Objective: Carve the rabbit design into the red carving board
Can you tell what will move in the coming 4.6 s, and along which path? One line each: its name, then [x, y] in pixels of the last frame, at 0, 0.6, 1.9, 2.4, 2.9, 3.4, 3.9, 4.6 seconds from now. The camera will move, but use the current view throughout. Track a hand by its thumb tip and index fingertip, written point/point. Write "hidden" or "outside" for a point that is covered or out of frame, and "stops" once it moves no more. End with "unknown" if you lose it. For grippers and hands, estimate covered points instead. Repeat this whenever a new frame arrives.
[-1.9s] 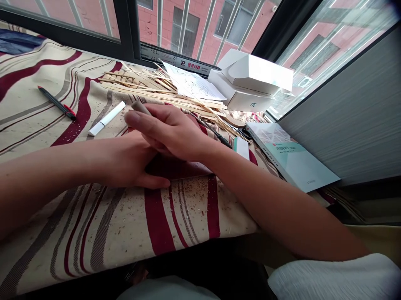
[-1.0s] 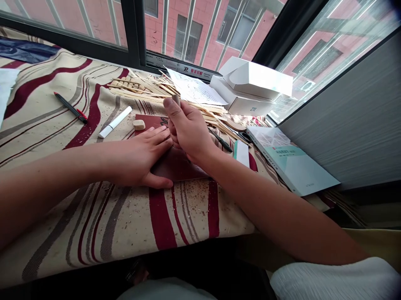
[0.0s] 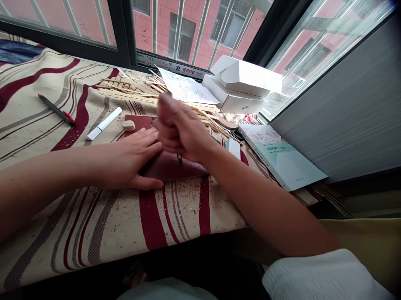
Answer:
wood-handled carving knife: [175, 133] [197, 116] [149, 107] [199, 114] [179, 124] [162, 107] [169, 106] [171, 103]
red carving board: [168, 163] [173, 151] [167, 163] [174, 152] [166, 160] stops
left hand: [163, 181]/[171, 146] [165, 179]/[180, 171] [156, 178]/[172, 151] [157, 170]/[175, 164] [158, 166]/[167, 150] [157, 163]/[160, 157] [159, 163]/[161, 157] [159, 165]/[164, 155]
right hand: [157, 75]/[176, 117] [193, 54]/[194, 108] [125, 94]/[156, 126] [187, 56]/[196, 107] [154, 82]/[175, 121] [138, 100]/[165, 127] [145, 98]/[167, 126] [144, 95]/[163, 124]

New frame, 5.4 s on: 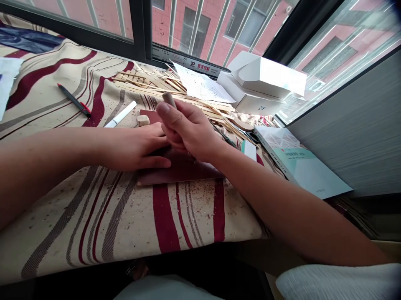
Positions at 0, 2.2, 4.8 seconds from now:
wood-handled carving knife: [170, 102] [207, 110] [213, 120]
red carving board: [179, 162] hidden [153, 174]
left hand: [172, 159]/[177, 152] [210, 144]/[207, 121] [263, 72]/[217, 116]

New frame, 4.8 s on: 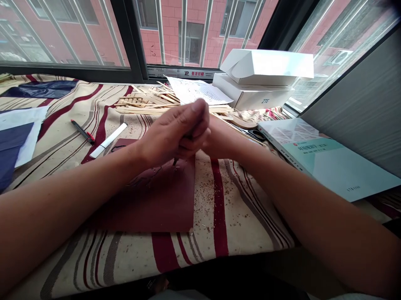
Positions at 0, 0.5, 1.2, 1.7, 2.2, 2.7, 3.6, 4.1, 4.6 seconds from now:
wood-handled carving knife: [189, 137] [173, 115] [191, 138] [188, 139] [190, 139] [186, 130] [217, 152] [198, 141] [180, 130]
left hand: [222, 85]/[194, 130] [185, 46]/[173, 125] [216, 87]/[198, 135] [204, 75]/[192, 127] [211, 80]/[193, 124] [194, 81]/[190, 123] [257, 115]/[201, 158] [209, 97]/[192, 146] [196, 88]/[179, 134]
right hand: [189, 139]/[189, 146] [194, 134]/[188, 137] [196, 166]/[180, 158] [195, 166]/[177, 155] stops

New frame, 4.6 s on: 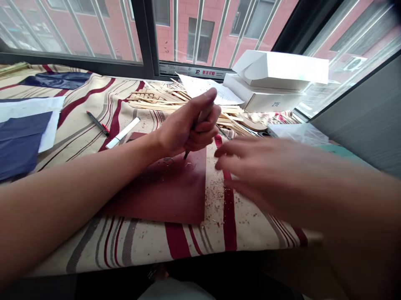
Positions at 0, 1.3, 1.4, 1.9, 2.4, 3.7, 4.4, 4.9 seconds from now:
wood-handled carving knife: [197, 127] [202, 113] [205, 117] [203, 117] [208, 123] [206, 120] [207, 119] [203, 117]
red carving board: [162, 181] [186, 173] [189, 173] [178, 189] [176, 189] [175, 194] stops
left hand: [216, 86]/[198, 130] [211, 71]/[208, 107] [213, 72]/[211, 108] [212, 68]/[209, 107] [215, 76]/[217, 109] [217, 76]/[214, 109] [215, 72]/[212, 111] [210, 73]/[209, 110]
right hand: [219, 187]/[218, 194] [160, 246]/[139, 262] [168, 255]/[154, 273] [234, 185]/[230, 167] [233, 182]/[212, 159] stops

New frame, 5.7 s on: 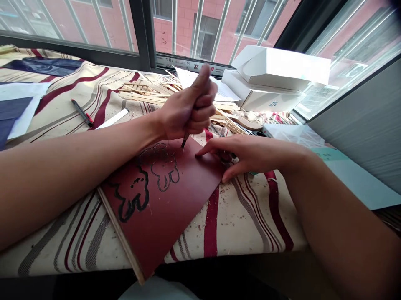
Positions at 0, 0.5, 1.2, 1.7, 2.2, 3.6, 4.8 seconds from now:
left hand: [209, 65]/[201, 105] [214, 66]/[199, 107] [205, 62]/[197, 103] [215, 71]/[203, 104] [196, 62]/[193, 97] [204, 56]/[195, 101] [205, 60]/[196, 102]

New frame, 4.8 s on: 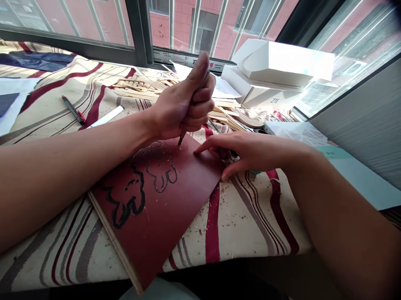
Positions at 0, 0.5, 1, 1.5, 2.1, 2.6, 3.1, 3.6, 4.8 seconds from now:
wood-handled carving knife: [191, 108] [195, 105] [200, 100] [180, 99] [191, 119] [192, 120] [192, 121] [196, 119] [190, 111]
left hand: [205, 52]/[196, 98] [211, 23]/[191, 97] [211, 33]/[200, 87] [192, 44]/[183, 87] [215, 67]/[203, 103] [224, 69]/[206, 105] [225, 68]/[205, 102] [230, 56]/[205, 100] [206, 57]/[197, 96]
right hand: [216, 179]/[197, 155] [215, 179]/[197, 156] [217, 176]/[196, 152] [202, 143]/[189, 137] [210, 156]/[198, 152] [216, 173]/[197, 151] [217, 175]/[196, 150] [215, 175]/[194, 150] [214, 177]/[193, 151]

